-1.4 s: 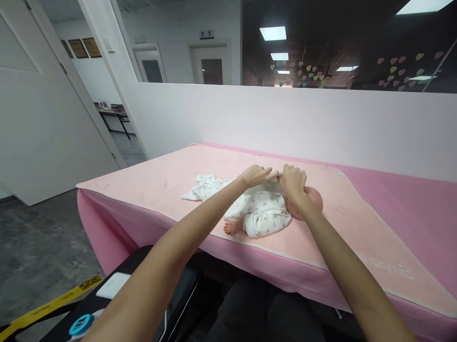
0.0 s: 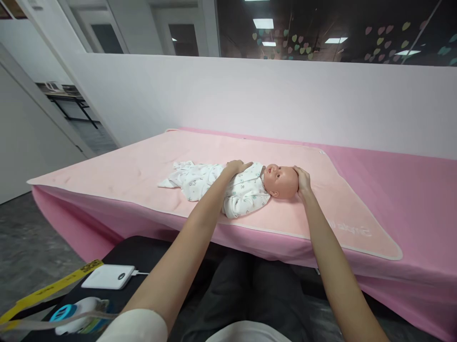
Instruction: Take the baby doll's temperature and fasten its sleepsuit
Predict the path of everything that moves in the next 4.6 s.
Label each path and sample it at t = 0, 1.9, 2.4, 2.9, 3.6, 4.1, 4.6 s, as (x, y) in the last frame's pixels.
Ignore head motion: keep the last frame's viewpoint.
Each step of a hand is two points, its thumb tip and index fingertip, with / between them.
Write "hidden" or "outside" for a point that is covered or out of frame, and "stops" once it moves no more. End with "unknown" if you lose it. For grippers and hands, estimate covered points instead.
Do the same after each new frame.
left hand: (253, 163)/(243, 168) (248, 163)/(239, 167) (248, 163)/(239, 167) (248, 163)/(239, 167) (248, 163)/(239, 167) (231, 149)/(235, 148) (255, 173)/(254, 176)

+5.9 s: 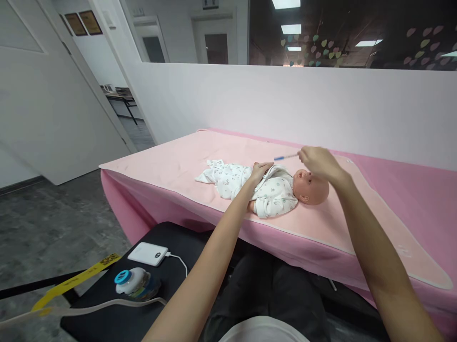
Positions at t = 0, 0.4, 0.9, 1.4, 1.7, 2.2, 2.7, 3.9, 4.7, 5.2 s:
thermometer with blue end: (286, 157) (284, 132) (281, 143) (297, 178) (326, 216) (328, 220) stops
left hand: (274, 164)/(274, 166) (274, 164)/(274, 164) (273, 164)/(273, 165) (277, 169)/(276, 169) (279, 169)/(279, 170) (283, 174)/(283, 176) (285, 179)/(286, 179) (280, 178)/(281, 179) stops
right hand: (298, 154)/(302, 164) (310, 131)/(304, 141) (305, 142)/(297, 141) (319, 186)/(312, 180) (342, 227)/(337, 222) (283, 183)/(277, 180) (285, 183)/(281, 178) stops

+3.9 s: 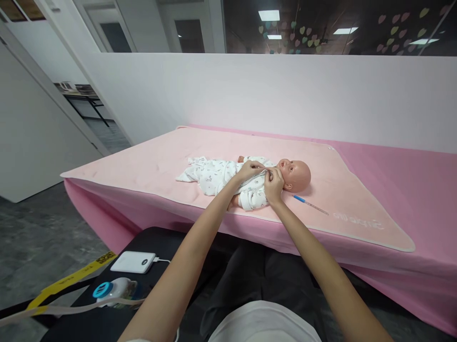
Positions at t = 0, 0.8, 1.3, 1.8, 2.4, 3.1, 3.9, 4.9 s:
left hand: (264, 170)/(265, 171) (265, 168)/(265, 172) (265, 168)/(265, 172) (267, 172)/(267, 174) (264, 171)/(266, 172) (252, 176)/(254, 172) (249, 174)/(254, 170) (252, 178)/(253, 171)
right hand: (270, 172)/(264, 170) (267, 173)/(261, 172) (268, 171)/(263, 170) (269, 171)/(264, 170) (269, 173)/(264, 172) (257, 176)/(251, 176) (251, 175)/(247, 173) (254, 173)/(249, 173)

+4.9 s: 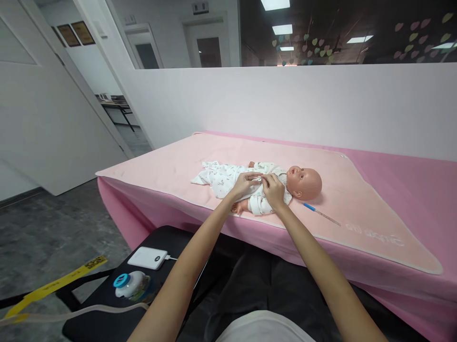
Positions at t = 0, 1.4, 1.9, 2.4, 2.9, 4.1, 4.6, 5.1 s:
left hand: (261, 183)/(263, 176) (251, 182)/(253, 181) (237, 182)/(246, 180) (245, 186)/(248, 182) (246, 186)/(248, 183) (243, 185)/(248, 184) (244, 184)/(249, 182) (243, 184)/(246, 184)
right hand: (264, 178)/(259, 178) (265, 179)/(259, 178) (249, 183)/(248, 182) stops

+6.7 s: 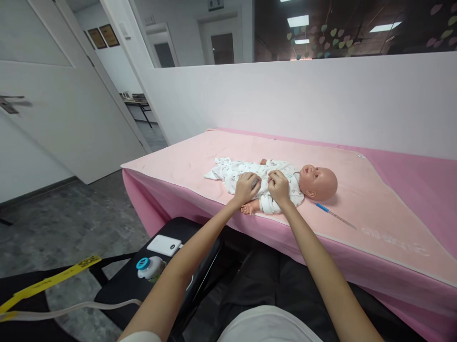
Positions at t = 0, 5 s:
left hand: (259, 182)/(260, 183) (287, 280)/(289, 279)

